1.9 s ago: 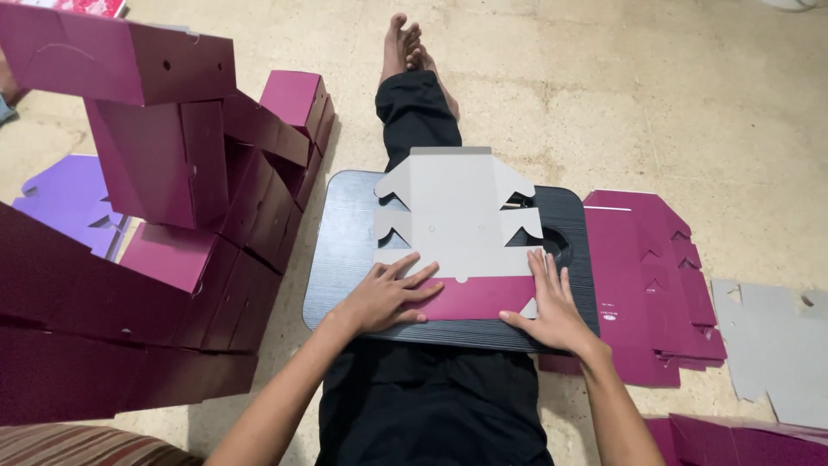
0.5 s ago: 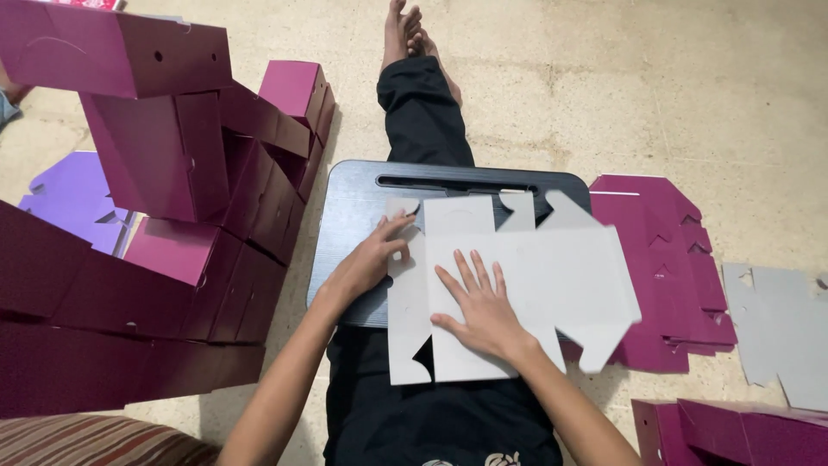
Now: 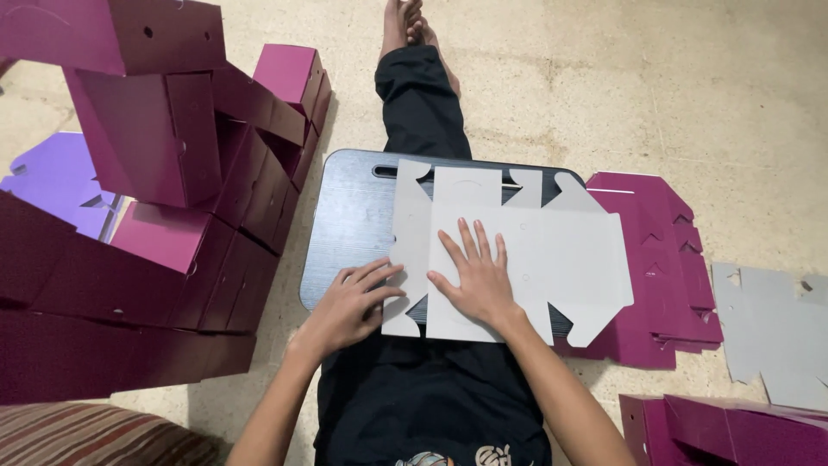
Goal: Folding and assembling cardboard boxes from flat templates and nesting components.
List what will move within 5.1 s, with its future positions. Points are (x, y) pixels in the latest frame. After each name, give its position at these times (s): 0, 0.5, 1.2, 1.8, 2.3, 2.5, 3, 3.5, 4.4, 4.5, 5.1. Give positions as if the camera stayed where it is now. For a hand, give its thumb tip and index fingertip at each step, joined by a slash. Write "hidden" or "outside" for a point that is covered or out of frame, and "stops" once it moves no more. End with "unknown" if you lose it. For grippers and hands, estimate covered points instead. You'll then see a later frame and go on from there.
left hand: (375, 309)/(400, 296) (393, 304)/(396, 287) (400, 269)/(406, 267) (405, 284)/(406, 275) (404, 287)/(401, 279) (402, 294)/(403, 277) (396, 295)/(399, 272) (390, 296)/(398, 273) (427, 181)/(410, 163) (424, 184)/(410, 167) (434, 262)/(408, 234)
right hand: (429, 273)/(442, 235) (430, 275)/(441, 237) (431, 273)/(441, 235) (436, 276)/(443, 239) (406, 293)/(442, 237) (408, 293)/(443, 238) (425, 297)/(443, 230) (411, 293)/(439, 228) (407, 302)/(441, 227) (408, 305)/(440, 229) (414, 302)/(442, 232)

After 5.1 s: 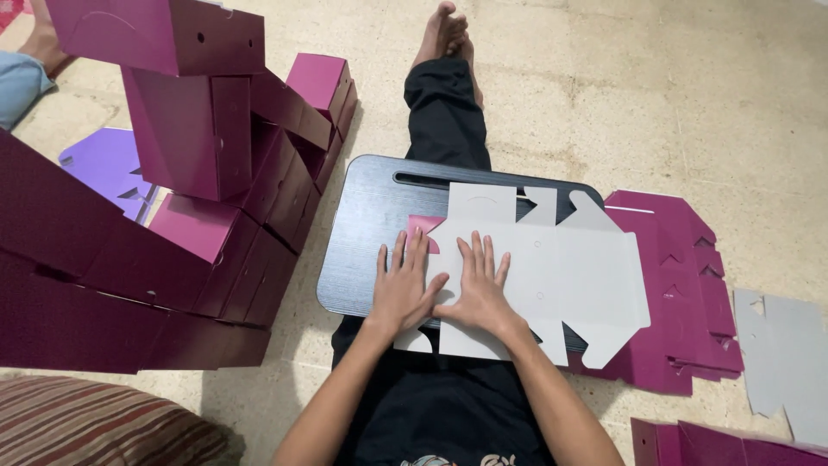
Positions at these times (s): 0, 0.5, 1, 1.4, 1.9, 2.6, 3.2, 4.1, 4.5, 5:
left hand: (450, 270)/(425, 241) (455, 284)/(430, 244) (460, 287)/(431, 248) (463, 288)/(432, 246) (465, 286)/(433, 248) (466, 285)/(434, 249) (441, 274)/(427, 240) (435, 215)/(429, 179) (442, 354)/(480, 313) (453, 292)/(466, 272)
right hand: (428, 309)/(458, 242) (454, 272)/(462, 242) (412, 216)/(463, 183) (416, 213)/(465, 182) (431, 218)/(467, 178) (429, 220)/(466, 188) (465, 234)/(470, 202) (540, 367)/(525, 342) (542, 365)/(524, 341) (548, 344)/(549, 326)

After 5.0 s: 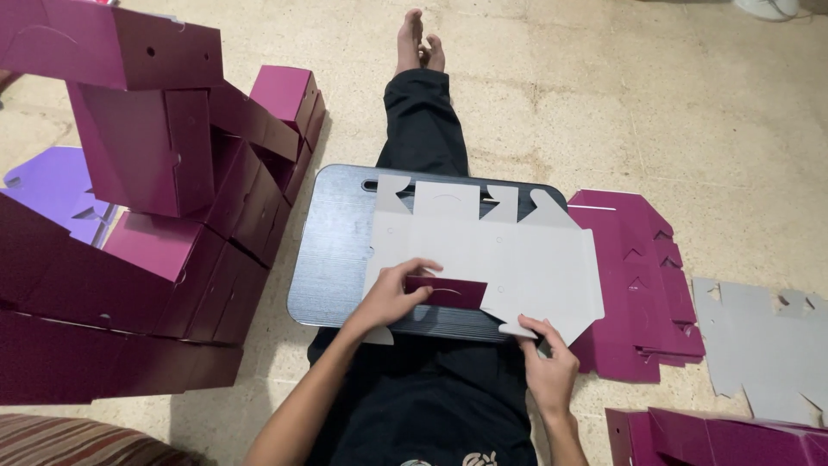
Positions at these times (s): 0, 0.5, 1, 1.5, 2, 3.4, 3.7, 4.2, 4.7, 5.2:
magenta and grey cardboard box template: (481, 259) (479, 258) (485, 260) (487, 256) (485, 250) (482, 248) (494, 248) (492, 242) (485, 237) (486, 225)
left hand: (425, 292)/(438, 271) (430, 279)/(434, 256) (436, 287)/(437, 261) (447, 294)/(436, 260) (451, 302)/(448, 264) (464, 288)/(463, 287) (468, 287)/(467, 289) (397, 344)/(406, 282) (379, 295)/(380, 286) (417, 257)/(413, 237)
right hand: (521, 339)/(521, 321) (516, 311)/(515, 298) (496, 301)/(501, 272) (490, 295)/(490, 265) (479, 293)/(466, 268) (487, 293)/(477, 281) (490, 289)/(490, 270) (482, 282)/(468, 276) (489, 267)/(471, 264) (492, 264)/(474, 257)

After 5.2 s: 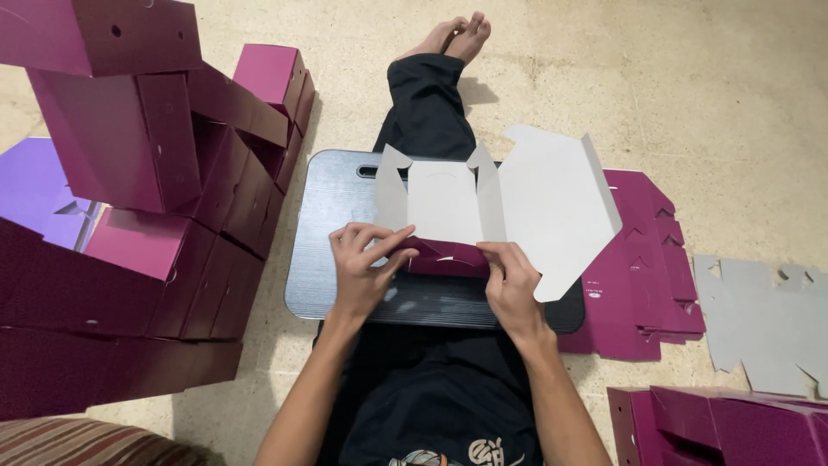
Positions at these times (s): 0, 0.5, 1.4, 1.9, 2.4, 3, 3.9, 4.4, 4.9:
magenta and grey cardboard box template: (489, 212) (495, 210) (473, 222) (463, 223) (438, 238) (436, 230) (441, 229) (418, 222) (411, 226)
left hand: (418, 247)/(413, 226) (444, 247)/(446, 233) (483, 294)/(479, 289) (492, 308)/(482, 295) (480, 274)/(482, 255) (474, 260)/(467, 255) (457, 259)/(462, 249) (446, 288)/(447, 261) (400, 289)/(420, 268)
right hand: (494, 253)/(476, 245) (496, 254)/(473, 247) (503, 286)/(492, 270) (497, 286)/(481, 267) (487, 265)/(472, 243) (497, 255)/(512, 241) (413, 346)/(404, 319) (473, 318)/(459, 301) (463, 330)/(467, 275)

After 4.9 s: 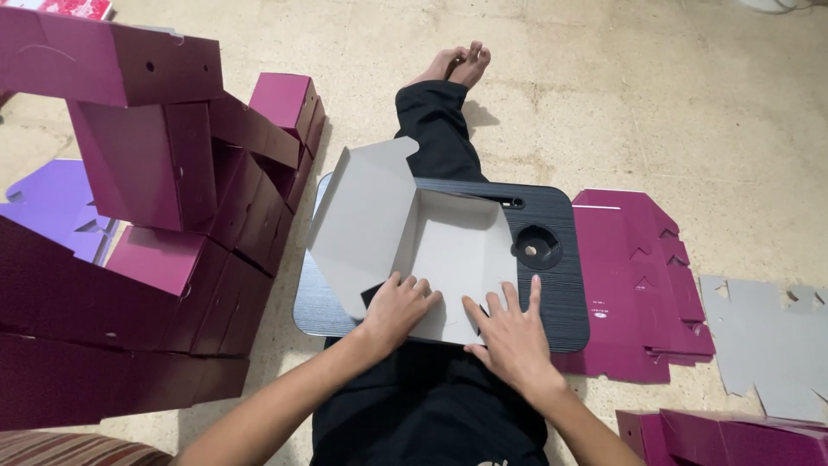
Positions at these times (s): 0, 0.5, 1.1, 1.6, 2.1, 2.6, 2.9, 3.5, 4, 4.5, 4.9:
magenta and grey cardboard box template: (417, 249) (412, 235) (420, 229) (421, 229) (417, 228) stops
left hand: (405, 310)/(426, 289) (417, 303)/(428, 291) (437, 275)/(440, 277) (439, 274)/(448, 273) (440, 270)/(456, 255) (441, 270)/(459, 242) (442, 275)/(461, 243) (432, 350)/(437, 300) (412, 309)/(417, 280) (426, 273)/(422, 260) (430, 275)/(430, 262)
right hand: (468, 352)/(471, 297) (481, 309)/(480, 285) (493, 289)/(490, 284) (497, 273)/(494, 255) (502, 276)/(495, 258) (497, 278)/(483, 258) (485, 279)/(463, 265) (481, 280)/(471, 272) (482, 268)/(474, 266) (475, 276)/(471, 276) (470, 275)/(466, 276)

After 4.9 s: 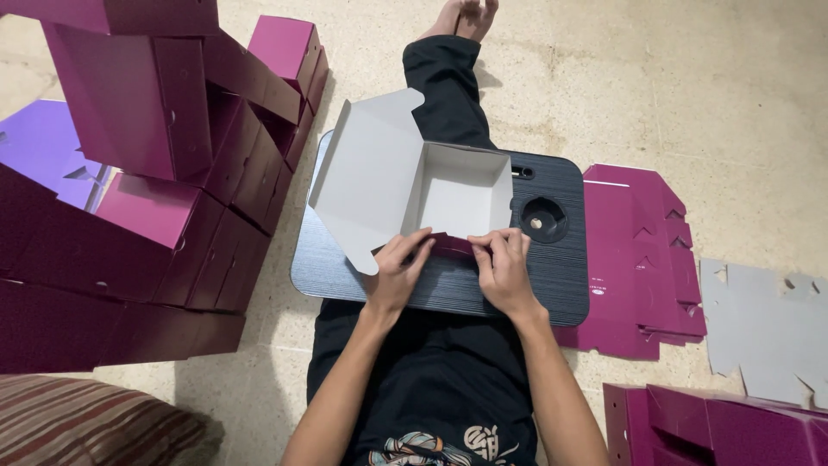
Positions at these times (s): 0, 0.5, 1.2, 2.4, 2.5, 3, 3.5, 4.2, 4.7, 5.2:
magenta and grey cardboard box template: (419, 186) (441, 188) (461, 198) (464, 201) (464, 200) (464, 203) (462, 198) (457, 192) (460, 210) (465, 221)
left hand: (432, 242)/(433, 228) (438, 250)/(445, 235) (414, 223)/(422, 214) (416, 215)/(421, 210) (415, 215)/(421, 211) (417, 213)/(422, 211) (418, 212)/(423, 211) (370, 167)/(370, 139) (406, 218)/(404, 177) (389, 230)/(398, 206)
right hand: (474, 245)/(469, 246) (460, 258)/(455, 252) (519, 226)/(530, 209) (516, 225)/(530, 210) (516, 224)/(532, 209) (511, 222)/(524, 207) (509, 222)/(522, 209) (554, 203)/(564, 174) (555, 222)/(534, 194) (556, 232)/(526, 210)

